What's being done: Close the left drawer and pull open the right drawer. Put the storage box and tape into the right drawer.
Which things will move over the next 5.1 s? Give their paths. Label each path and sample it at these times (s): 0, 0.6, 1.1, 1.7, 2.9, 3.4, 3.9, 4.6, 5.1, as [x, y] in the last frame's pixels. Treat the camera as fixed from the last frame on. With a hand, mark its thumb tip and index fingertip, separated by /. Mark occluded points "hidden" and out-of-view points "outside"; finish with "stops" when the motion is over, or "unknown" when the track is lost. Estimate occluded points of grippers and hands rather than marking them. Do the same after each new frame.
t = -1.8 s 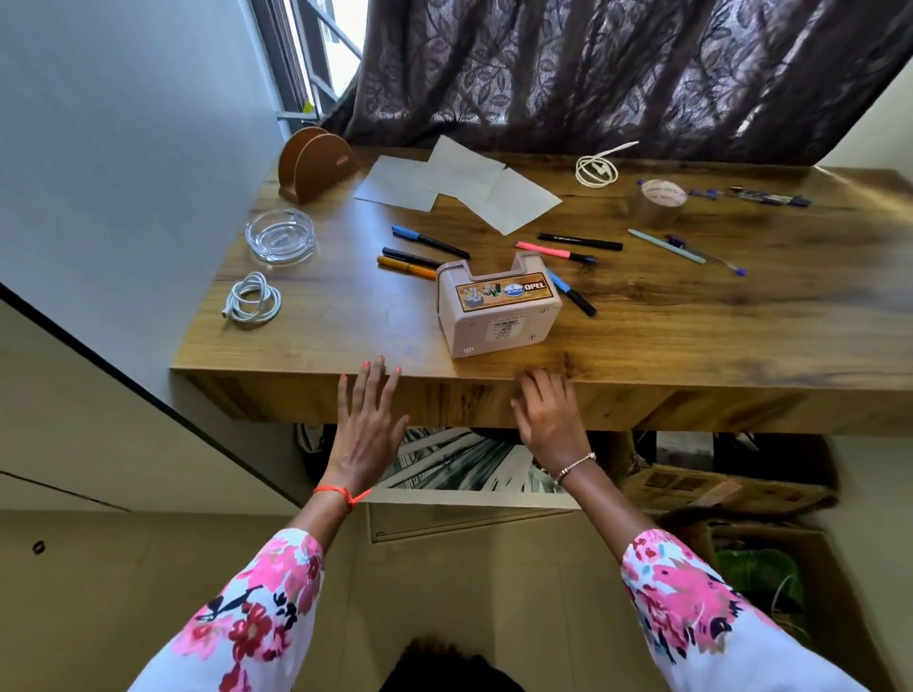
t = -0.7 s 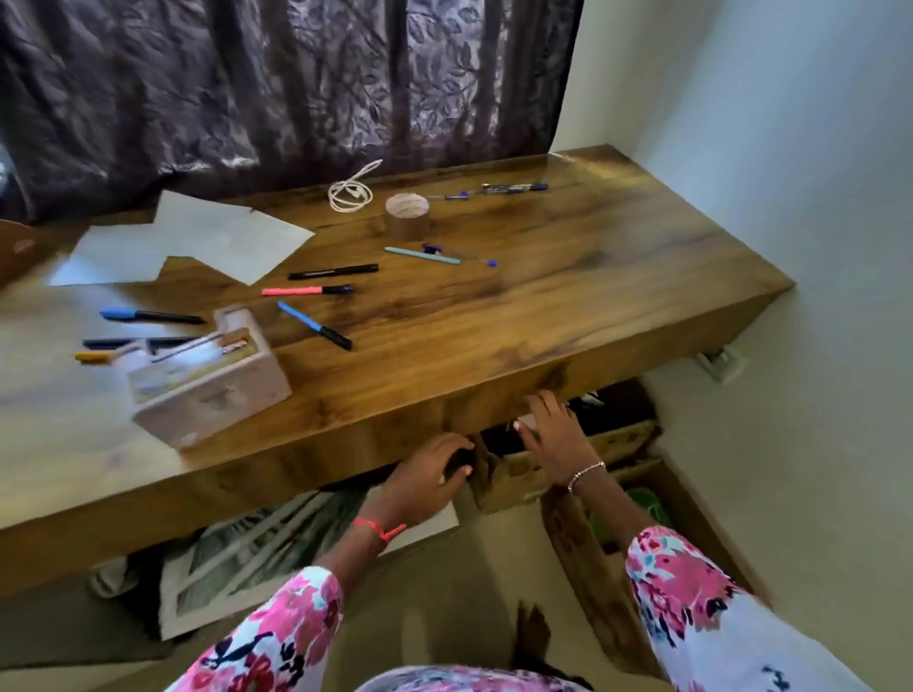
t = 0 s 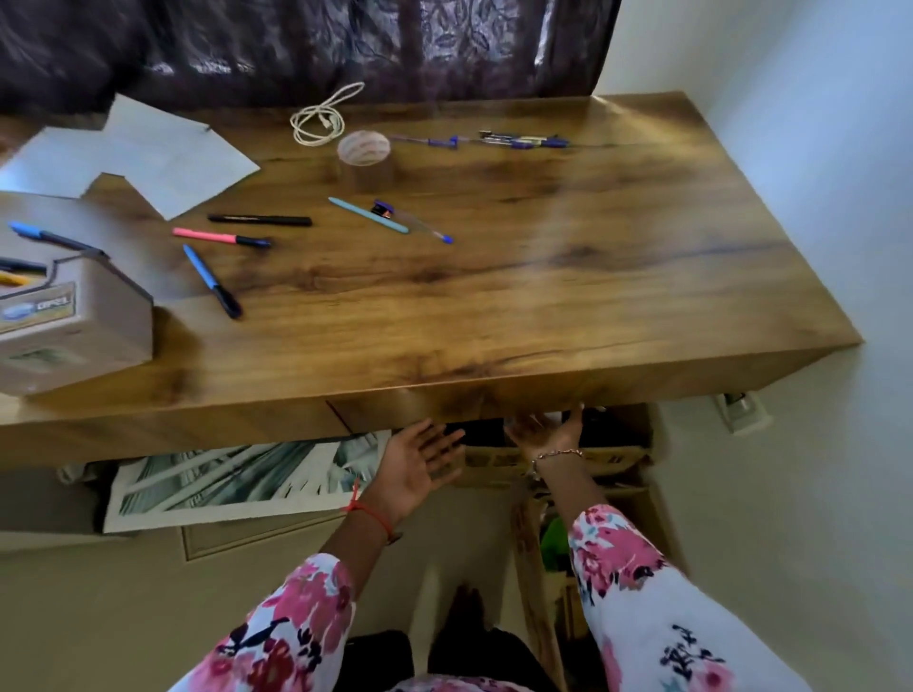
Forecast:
wooden desk drawer: [578, 388] [581, 392] [594, 434] [610, 452] [609, 481] [611, 473] [636, 463] stops
left hand: [435, 423]/[452, 429] [440, 414]/[456, 422] [505, 560]/[506, 536] outside/[511, 646] outside outside outside outside outside
right hand: [576, 400]/[529, 398] [573, 405]/[531, 409] [638, 524]/[659, 537] [627, 646]/[611, 632] outside outside outside [77, 512]/[144, 485] [36, 343]/[87, 320]

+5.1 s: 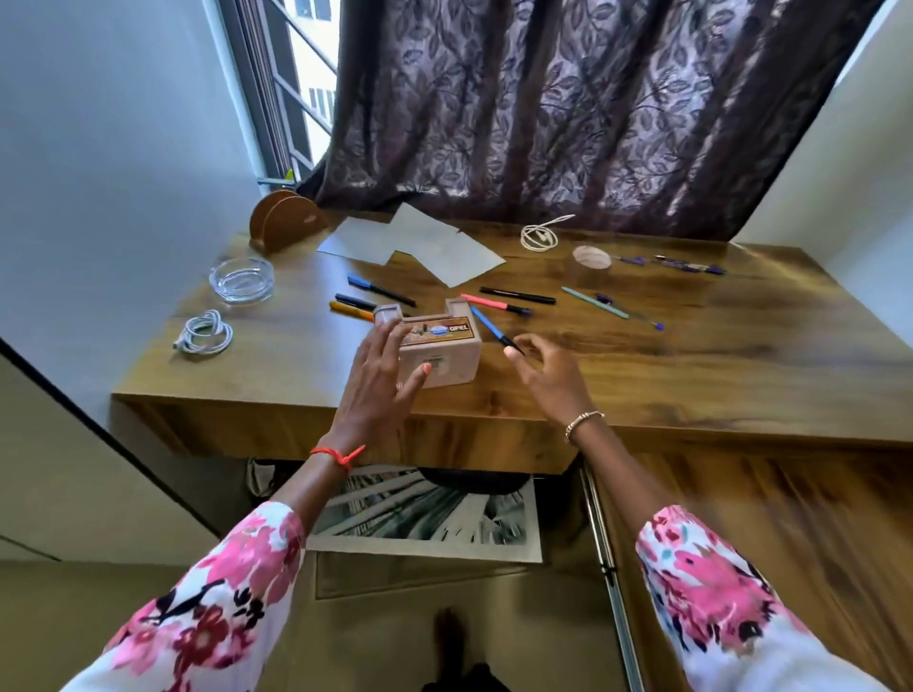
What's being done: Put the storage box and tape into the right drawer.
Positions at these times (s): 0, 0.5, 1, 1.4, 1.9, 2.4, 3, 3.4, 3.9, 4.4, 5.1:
pale pink storage box with compartments: [432, 345] [428, 351] [463, 363] [593, 410] [734, 504] [688, 526] [678, 517] [691, 499] [682, 502] stops
left hand: [429, 366]/[409, 323] [392, 320]/[403, 335] [427, 325]/[432, 333] [559, 378]/[571, 362] [686, 486]/[726, 433] [652, 494]/[706, 456] [641, 464]/[687, 445] [617, 406]/[645, 384] [498, 345]/[510, 302] [489, 359]/[471, 316] [489, 354]/[469, 321]
right hand: [505, 349]/[512, 341] [456, 308]/[453, 318] [501, 322]/[495, 331] [653, 407]/[647, 393] [758, 550]/[787, 551] [690, 563]/[708, 557] [672, 547]/[685, 540] [677, 456]/[666, 466] [577, 337]/[579, 340] [570, 285]/[574, 281] [590, 262]/[595, 260]

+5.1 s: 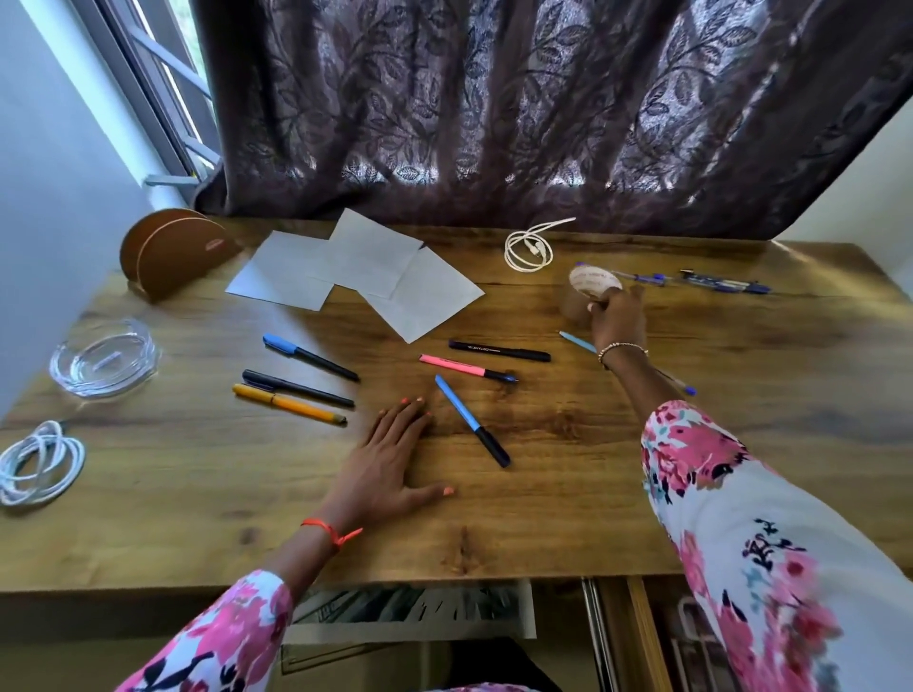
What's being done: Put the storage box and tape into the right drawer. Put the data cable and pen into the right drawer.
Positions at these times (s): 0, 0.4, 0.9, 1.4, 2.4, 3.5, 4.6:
pale pink storage box with compartments: [699, 639] [699, 639] [699, 639] [699, 639] [720, 664] [723, 671] [739, 666]
roll of brown tape: [591, 293] [667, 323] outside outside outside stops
left hand: [454, 490]/[432, 404] [460, 496]/[433, 420] outside/[709, 646] outside outside outside/[660, 628] [260, 469]/[239, 402]
right hand: [598, 302]/[604, 296] [667, 356]/[674, 349] outside outside outside [774, 672]/[784, 640] [368, 390]/[378, 384]

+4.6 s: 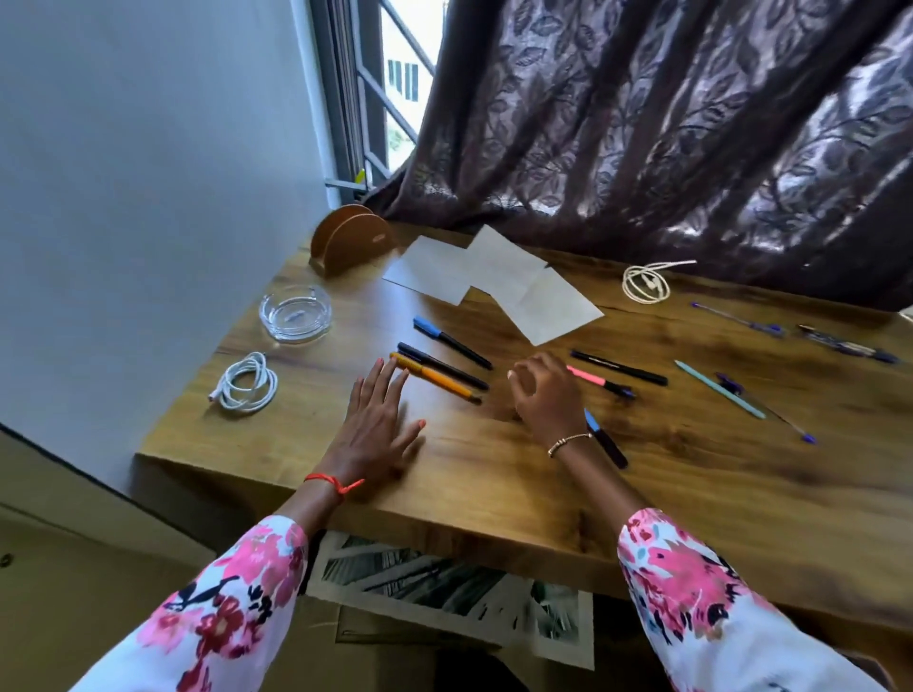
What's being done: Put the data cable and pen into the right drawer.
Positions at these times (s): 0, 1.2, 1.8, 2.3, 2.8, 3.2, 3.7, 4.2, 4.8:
tightly coiled white cable: [245, 384] [235, 379] [389, 422] [676, 571] outside outside outside stops
left hand: [422, 419]/[402, 364] [250, 436]/[214, 389] [306, 449]/[283, 388] [614, 581]/[608, 477] outside outside outside [861, 615]/[852, 549] [671, 353]/[644, 336]
right hand: [513, 373]/[518, 372] [255, 377]/[269, 369] [393, 413]/[411, 415] [677, 553]/[699, 581] outside outside outside outside [734, 322]/[730, 322]

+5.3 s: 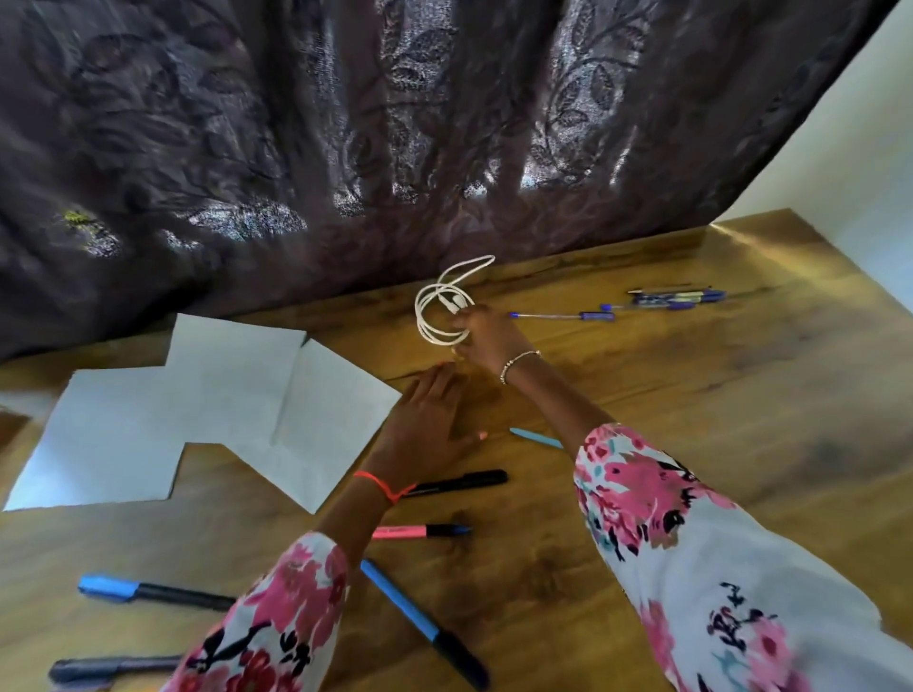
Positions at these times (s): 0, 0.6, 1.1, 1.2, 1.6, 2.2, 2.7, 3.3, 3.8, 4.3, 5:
loosely looped white cable: [445, 310] [563, 338] outside outside outside outside outside stops
light teal pen: [536, 437] [536, 437] [536, 437] [536, 437] [536, 437] [536, 437] [536, 437] [536, 437] [554, 448] [652, 513] outside
left hand: [486, 424]/[467, 363] [524, 432]/[489, 363] outside/[875, 625] outside outside outside outside outside/[591, 562] [623, 668]/[564, 568] outside/[601, 596] outside/[802, 632]
right hand: [455, 345]/[450, 318] [568, 400]/[555, 396] outside outside outside outside outside [619, 473]/[607, 452] [596, 471]/[587, 458] [690, 554]/[681, 530] outside

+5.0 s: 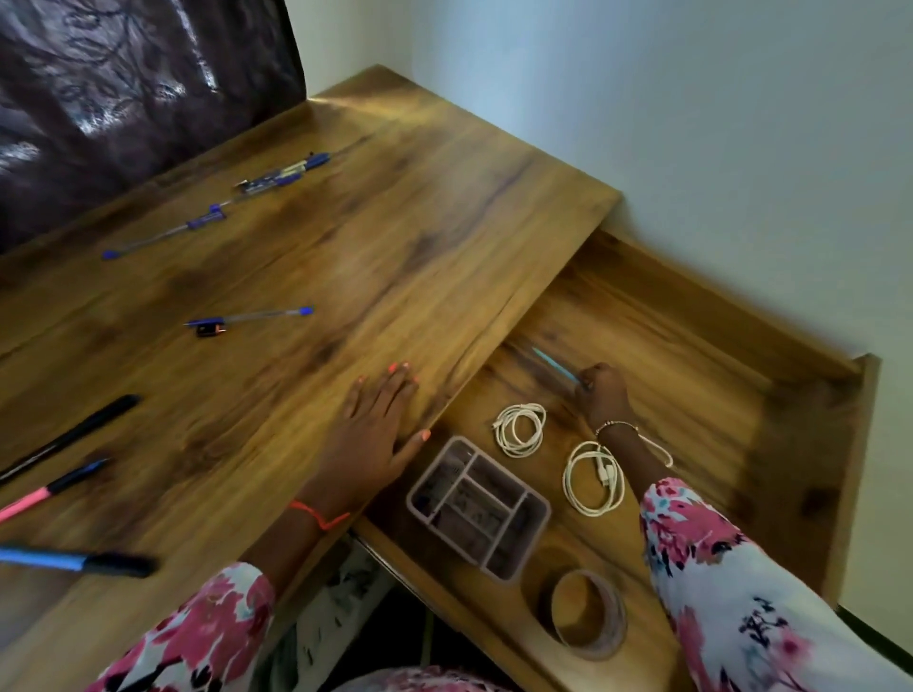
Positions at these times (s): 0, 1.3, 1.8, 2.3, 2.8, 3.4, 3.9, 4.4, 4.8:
small black clip-like object: [210, 330] [210, 330] [210, 330] [227, 347] [397, 344] [658, 566] hidden hidden hidden
blue marker with black cap: [77, 561] [77, 561] [77, 561] [77, 561] [77, 561] [77, 561] [77, 561] [77, 561] [110, 537]
left hand: [426, 427]/[416, 372] [378, 421]/[357, 369] [331, 433]/[300, 396] [330, 435]/[300, 397] [385, 454]/[369, 401] [541, 617]/[555, 555] [534, 602]/[547, 541] [255, 506]/[265, 477] [43, 555]/outside
right hand: [580, 389]/[578, 386] [362, 287]/[353, 281] [218, 345]/[211, 319] [222, 349]/[233, 341] [400, 355]/[402, 344] [657, 582]/[655, 564] [653, 561]/[656, 545] [327, 399]/[321, 393] [57, 471]/[49, 455]

